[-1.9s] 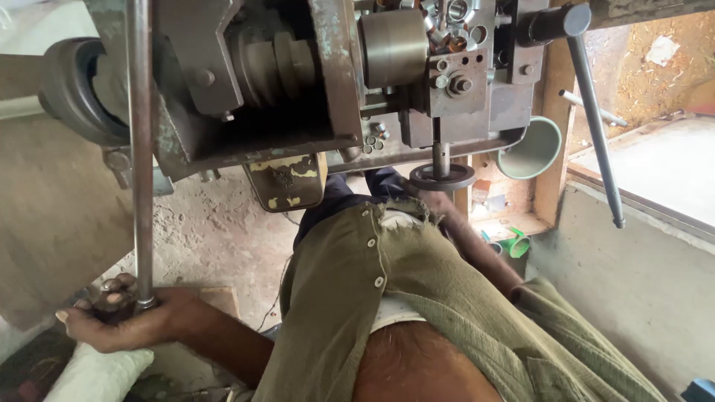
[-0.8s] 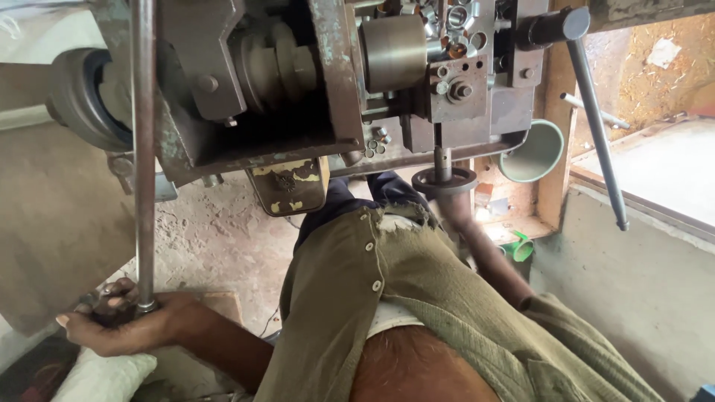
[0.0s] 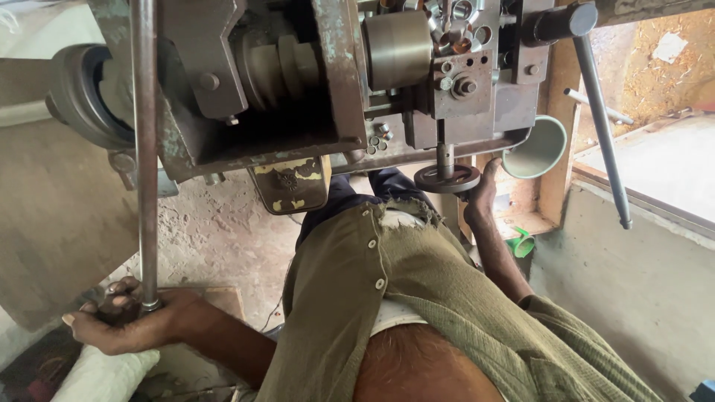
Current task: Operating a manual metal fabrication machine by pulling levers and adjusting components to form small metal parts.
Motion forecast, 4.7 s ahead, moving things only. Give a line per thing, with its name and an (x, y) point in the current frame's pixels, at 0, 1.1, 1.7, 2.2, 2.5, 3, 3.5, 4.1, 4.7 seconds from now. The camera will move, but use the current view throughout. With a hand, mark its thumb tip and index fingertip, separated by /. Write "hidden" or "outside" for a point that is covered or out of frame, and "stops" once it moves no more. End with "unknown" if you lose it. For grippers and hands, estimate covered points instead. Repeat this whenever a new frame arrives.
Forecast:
left hand: (82, 331)/(93, 302) (111, 311)/(76, 310) (93, 332)/(90, 304) (87, 335)/(91, 304) (86, 337)/(93, 306) (85, 322)/(103, 301) (118, 302)/(86, 313) (89, 332)/(94, 300) (108, 321)/(85, 300)
right hand: (501, 162)/(458, 168) (436, 185)/(426, 176) (463, 181)/(448, 194) (504, 163)/(461, 171) (496, 164)/(460, 170) (466, 190)/(454, 193) (434, 181)/(420, 183) (459, 184)/(448, 186) (503, 163)/(463, 168)

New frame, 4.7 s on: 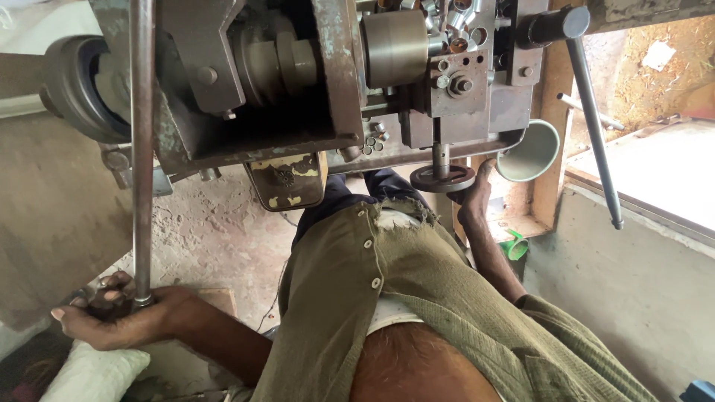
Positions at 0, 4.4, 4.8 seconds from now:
right hand: (496, 165)/(457, 169) (436, 182)/(429, 179) (500, 161)/(458, 168)

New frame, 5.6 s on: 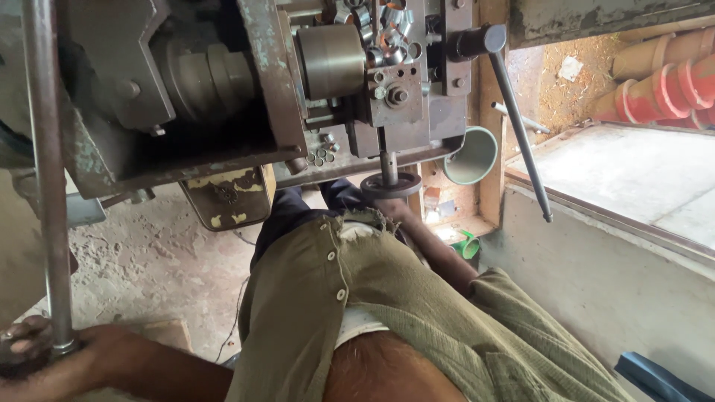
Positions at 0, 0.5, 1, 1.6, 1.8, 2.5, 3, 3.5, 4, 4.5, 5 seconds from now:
long steel lever: (50, 173) (71, 176) (53, 176) (55, 178) (55, 177) (45, 191) (114, 217) (140, 230) (120, 184) (143, 231) (160, 261)
black handwheel: (390, 185) (392, 186) (393, 187) (393, 185) (393, 184) (386, 182) (388, 175) (383, 169) (396, 184) stops
bunch of shiny metal rings: (389, 32) (389, 32) (389, 32) (389, 32) (389, 32) (389, 32) (389, 32) (389, 32) (389, 32) (389, 32) (379, 19)
left hand: (31, 346)/outside (79, 323)/(22, 364) (28, 346)/outside (30, 347)/outside (29, 345)/outside (27, 391)/outside (77, 336)/(85, 317) (153, 310)/(113, 321) (169, 291)/(90, 345) (185, 289)/(159, 281) (191, 287)/(170, 287)
right hand: (382, 191)/(377, 192) (386, 194)/(372, 187) (396, 194)/(392, 185) (442, 169)/(408, 177) (440, 167)/(405, 178) (397, 180)/(392, 187) (404, 183)/(397, 179) (382, 186)/(381, 175) (437, 173)/(443, 175) (411, 112)/(442, 43) (397, 51)/outside

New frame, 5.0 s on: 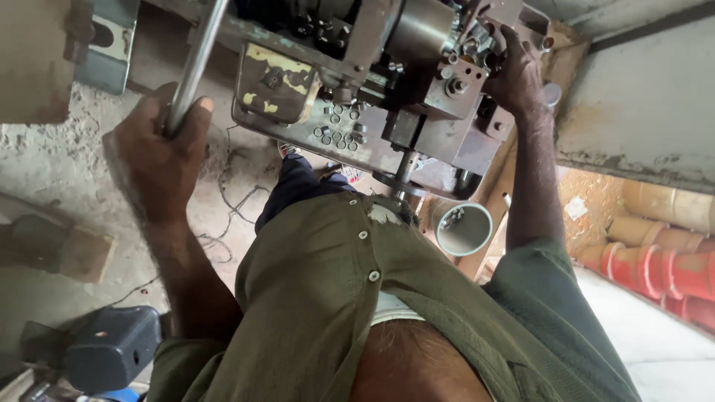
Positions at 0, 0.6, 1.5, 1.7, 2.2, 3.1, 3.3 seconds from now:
long steel lever: (195, 65) (233, 43) (230, 44) (219, 51) (228, 41) stops
bunch of shiny metal rings: (476, 40) (495, 55) (490, 48) (478, 41) (487, 48) (488, 55) (490, 53)
left hand: (203, 109)/(182, 100) (230, 101)/(211, 94) (227, 110)/(207, 107) (224, 105)/(201, 98) (225, 103)/(207, 102) (222, 111)/(206, 111) (222, 111)/(204, 108)
right hand: (472, 78)/(505, 25) (494, 69)/(507, 30) (491, 72)/(501, 36) (488, 68)/(494, 27) (502, 59)/(504, 24) (498, 53)/(492, 38) (502, 56)/(505, 35)

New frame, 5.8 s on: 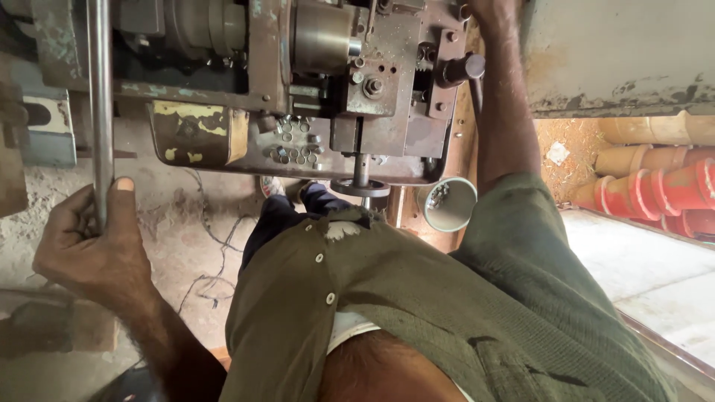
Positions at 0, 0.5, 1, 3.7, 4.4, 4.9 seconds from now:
long steel lever: (102, 112) (109, 111) (118, 146) hidden (87, 42) (96, 72)
left hand: (117, 190)/(100, 195) (122, 187)/(103, 180) (122, 212)/(108, 189) (454, 310)/(563, 240) (154, 178)/(147, 173) (158, 159)/(81, 139)

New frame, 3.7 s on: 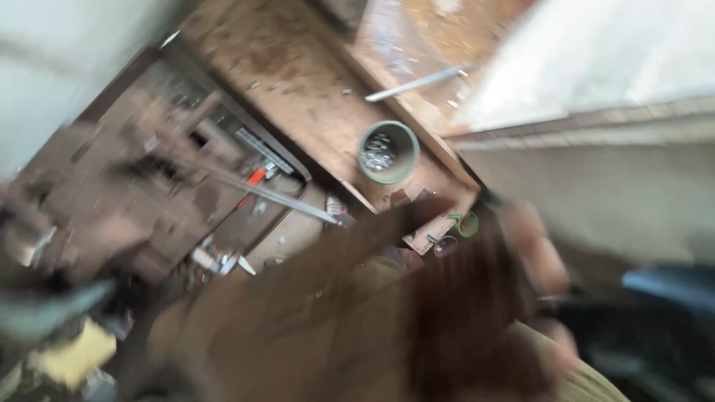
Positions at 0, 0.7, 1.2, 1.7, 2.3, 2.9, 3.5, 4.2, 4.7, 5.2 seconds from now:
long steel lever: hidden (59, 122) (73, 147) (44, 154) (48, 161) (43, 174) (54, 175) (54, 179) (51, 185) (53, 195)
left hand: (425, 338)/(510, 257) (148, 234)/(141, 231) (149, 215)/(73, 212) (107, 254)/(94, 253) (104, 254)/(99, 252) (101, 257)/(101, 261) (107, 259)/(101, 258) (107, 255)/(96, 259) (101, 258)/(94, 261) (104, 260)/(92, 260)
right hand: (389, 270)/(389, 259) (407, 230)/(413, 232) (391, 117)/(393, 113) (344, 47)/(359, 53) (367, 96)/(369, 98) (424, 72)/(415, 67) (377, 101)/(376, 88) (390, 95)/(397, 80) (409, 39)/(460, 24) (445, 46)/(431, 32)

